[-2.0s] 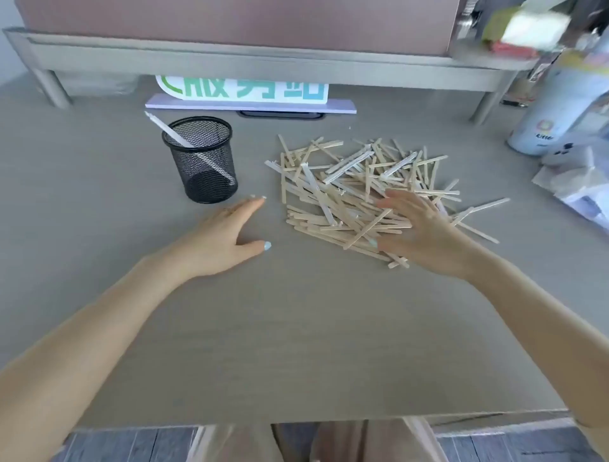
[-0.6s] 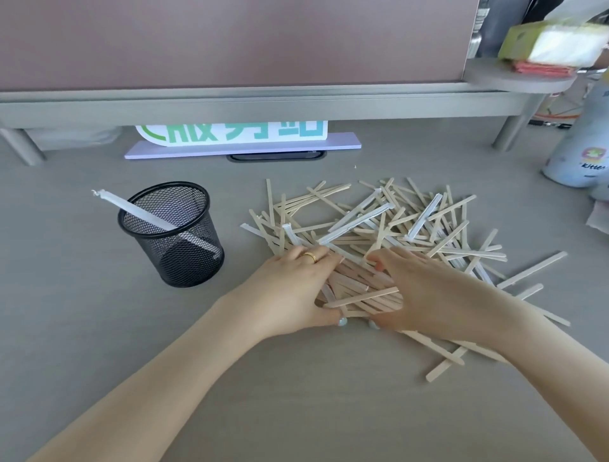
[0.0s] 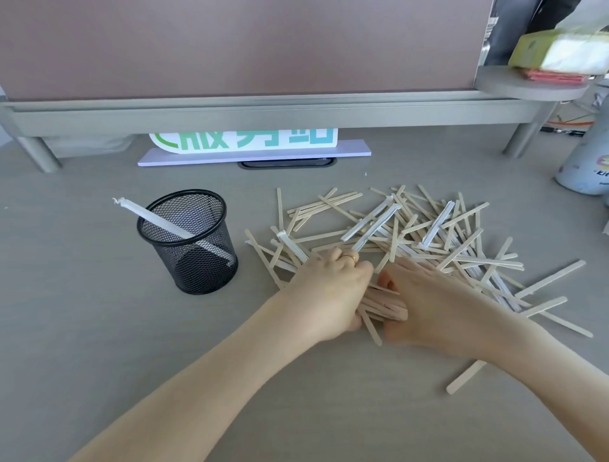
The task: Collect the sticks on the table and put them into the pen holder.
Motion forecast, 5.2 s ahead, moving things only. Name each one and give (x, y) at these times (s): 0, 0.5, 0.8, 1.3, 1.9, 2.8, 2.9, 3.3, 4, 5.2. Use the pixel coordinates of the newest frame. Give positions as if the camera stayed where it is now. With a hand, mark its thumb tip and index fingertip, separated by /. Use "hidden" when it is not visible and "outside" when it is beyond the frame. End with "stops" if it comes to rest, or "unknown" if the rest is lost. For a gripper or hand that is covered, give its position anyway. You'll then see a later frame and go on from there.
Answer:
bundle of wooden and wrapped sticks: (324, 281) (318, 278) (320, 279) (314, 281) (311, 282) (301, 280) (302, 275) (296, 264) (310, 184) (312, 226)
thick bundle of wooden sticks: (395, 307) (397, 301) (395, 300) (392, 303) (391, 299) (387, 292) (388, 292) (398, 280) (447, 170) (375, 243)
left hand: (356, 299)/(359, 274) (342, 299)/(350, 264) (339, 288)/(348, 258) (319, 284)/(339, 274) (331, 289)/(341, 251) (322, 279)/(335, 255) (324, 274)/(339, 254) (304, 258)/(324, 252) (313, 192)/(281, 219) (339, 207)/(330, 230)
right hand: (369, 318)/(370, 277) (386, 306)/(382, 278) (386, 306)/(384, 283) (381, 314)/(380, 285) (379, 314)/(378, 282) (374, 305)/(385, 294) (375, 302)/(385, 289) (388, 289)/(401, 286) (430, 220)/(459, 224) (349, 223)/(351, 211)

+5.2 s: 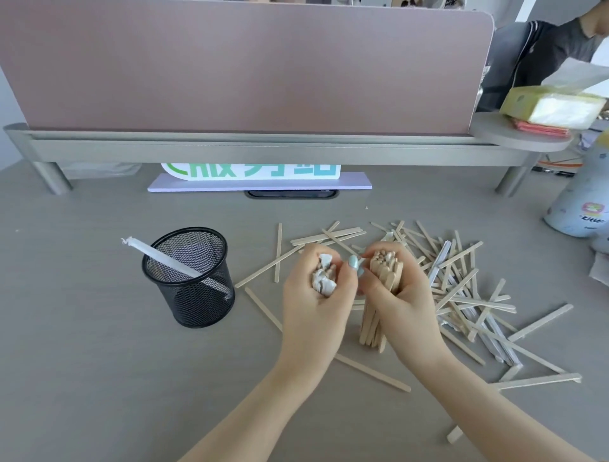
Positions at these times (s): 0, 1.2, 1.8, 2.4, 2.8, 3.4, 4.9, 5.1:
bundle of wooden and wrapped sticks: (324, 278) (178, 253) (192, 245) hidden hidden hidden hidden hidden
thick bundle of wooden sticks: (381, 295) (221, 202) (210, 252) hidden hidden hidden hidden hidden
small bundle of wooden and wrapped sticks: hidden hidden hidden (363, 274) (363, 274) (370, 276) (353, 287) (353, 289)
loose bundle of wooden and wrapped sticks: hidden hidden hidden (452, 294) (448, 290) (446, 287) (432, 290) (431, 292)
left hand: (348, 258)/(339, 280) (161, 199)/(171, 204) (157, 182)/(190, 203) (271, 254)/(272, 240) (333, 379)/(316, 277) (401, 328)/(380, 248) (345, 300)/(341, 293) (341, 296)/(344, 292)
right hand: (356, 272)/(360, 263) (205, 153)/(228, 193) (176, 228)/(201, 237) (340, 301)/(341, 268) (393, 325)/(410, 263) (403, 311)/(409, 261) (410, 306)/(406, 278) (414, 307)/(410, 290)

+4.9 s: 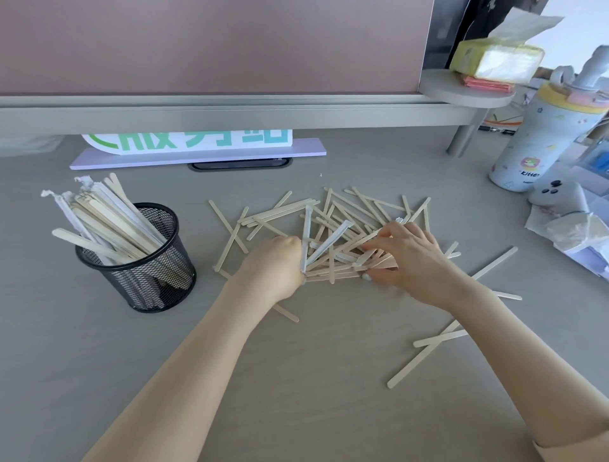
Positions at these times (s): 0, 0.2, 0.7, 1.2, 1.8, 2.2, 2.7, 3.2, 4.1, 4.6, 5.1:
small bundle of wooden and wrapped sticks: (306, 257) (307, 259) (309, 257) (280, 237) (221, 184) (218, 217) (209, 239) (230, 260) (71, 164) (116, 183) (129, 193)
loose bundle of wooden and wrapped sticks: (381, 252) (379, 255) (379, 256) (361, 247) (389, 167) (395, 178) (389, 181) (357, 229) (174, 121) (131, 203) hidden
left hand: (297, 270)/(292, 264) (292, 267)/(296, 263) (297, 272)/(297, 259) (263, 243)/(275, 229) (219, 220)/(237, 221) (233, 248)/(237, 253) (225, 245)/(231, 248) (248, 251)/(239, 258) (74, 132)/(93, 152) (101, 164)/(111, 169) (142, 182)/(113, 165)
right hand: (362, 270)/(358, 244) (366, 271)/(362, 254) (373, 271)/(357, 262) (347, 263)/(351, 247) (367, 190)/(370, 217) (371, 181)/(346, 193) (357, 193)/(353, 202) (338, 201)/(342, 206) (187, 31)/(189, 78) (120, 157)/(131, 179) (94, 93)/(82, 127)

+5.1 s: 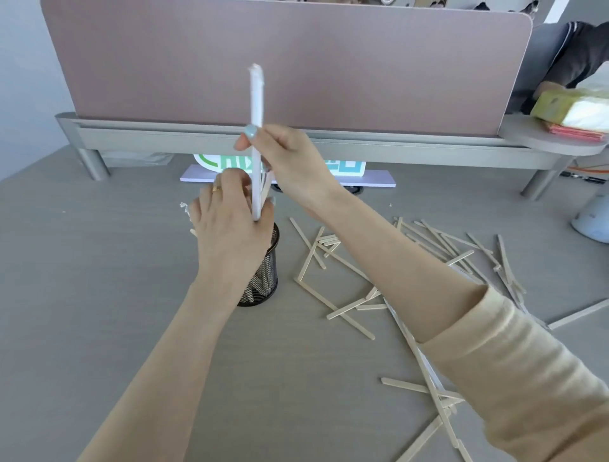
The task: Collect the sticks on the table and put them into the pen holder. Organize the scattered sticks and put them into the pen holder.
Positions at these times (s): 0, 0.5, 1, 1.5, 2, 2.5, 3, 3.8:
small bundle of wooden and wrapped sticks: (243, 205) (247, 227) hidden hidden hidden hidden hidden hidden
thin bundle of mixed sticks: hidden hidden hidden (512, 288) (512, 288) (512, 288) (486, 283) (461, 279)
bunch of wooden sticks with one wrapped stick: hidden hidden hidden (450, 392) (435, 359) (416, 330) (424, 328) (411, 339)
left hand: (263, 197)/(243, 182) (260, 218)/(235, 171) (310, 223)/(311, 181) outside/(424, 397) (442, 411)/(420, 310) (407, 354)/(402, 311) (437, 363)/(425, 305) (353, 238)/(324, 216)
right hand: (251, 129)/(240, 153) (262, 215)/(272, 236) (351, 308)/(341, 283) outside/(469, 423) (456, 424)/(437, 329) (496, 295)/(482, 275) (481, 293)/(480, 264) (437, 339)/(441, 284)

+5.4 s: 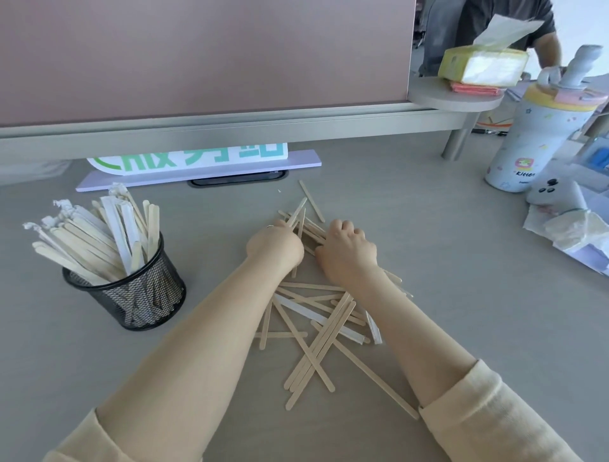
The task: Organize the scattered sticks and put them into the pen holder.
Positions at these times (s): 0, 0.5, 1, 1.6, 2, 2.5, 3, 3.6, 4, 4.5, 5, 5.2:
small bundle of wooden sticks: hidden (267, 257) (223, 202) (228, 209) (233, 238) (245, 257) outside (83, 242) (71, 259) hidden hidden hidden
thin bundle of mixed sticks: (338, 250) (344, 254) (347, 222) (352, 190) (331, 217) (270, 256) (326, 197) (125, 152) (90, 222) (121, 241) hidden hidden
right hand: (322, 244)/(335, 233) (339, 250)/(334, 234) (333, 199)/(338, 215) (325, 178)/(328, 217) (309, 195)/(330, 235) (260, 242)/(260, 224) (311, 151)/(322, 196) (111, 102)/(133, 142) (99, 214)/(87, 196) (118, 252)/(103, 194) (128, 189)/(115, 170) (137, 217)/(130, 190)

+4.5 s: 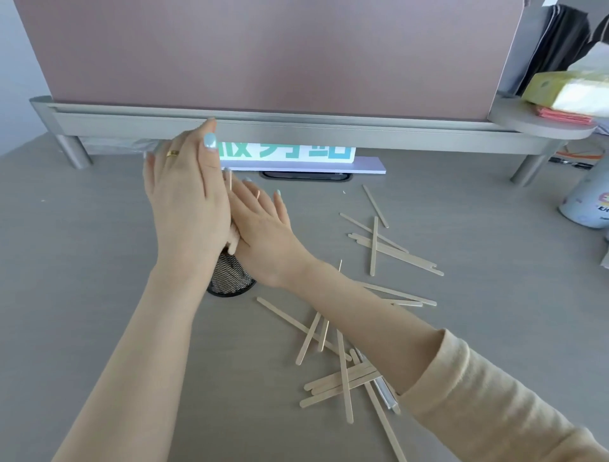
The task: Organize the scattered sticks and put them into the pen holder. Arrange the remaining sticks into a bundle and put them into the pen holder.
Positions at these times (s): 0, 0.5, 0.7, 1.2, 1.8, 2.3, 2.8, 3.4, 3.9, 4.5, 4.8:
bunch of wooden sticks with one wrapped stick: (347, 367) (347, 367) (347, 367) (347, 367) (356, 353) (357, 350) (359, 343) (368, 344) (383, 329) (376, 326) (374, 323)
single wooden stick: (376, 206) (376, 206) (376, 206) (376, 206) (376, 206) (376, 206) (346, 215) (351, 269) hidden hidden hidden
left hand: (197, 139)/(211, 122) (164, 129)/(175, 134) (194, 159)/(203, 150) (207, 160)/(188, 141) (350, 300)/(325, 251) (357, 329)/(379, 290) (356, 397)/(354, 300) (374, 374)/(351, 272) (391, 344)/(366, 284) (322, 349)/(296, 263) (318, 329)/(294, 272)
right hand: (223, 224)/(218, 172) (250, 170)/(234, 153) (240, 196)/(232, 172) (249, 225)/(265, 170) (351, 229)/(364, 226) (358, 266)/(336, 243) (355, 218)/(344, 202) (370, 270)/(361, 269) (419, 297)/(403, 290) (492, 285)/(478, 303) (460, 286)/(448, 293)

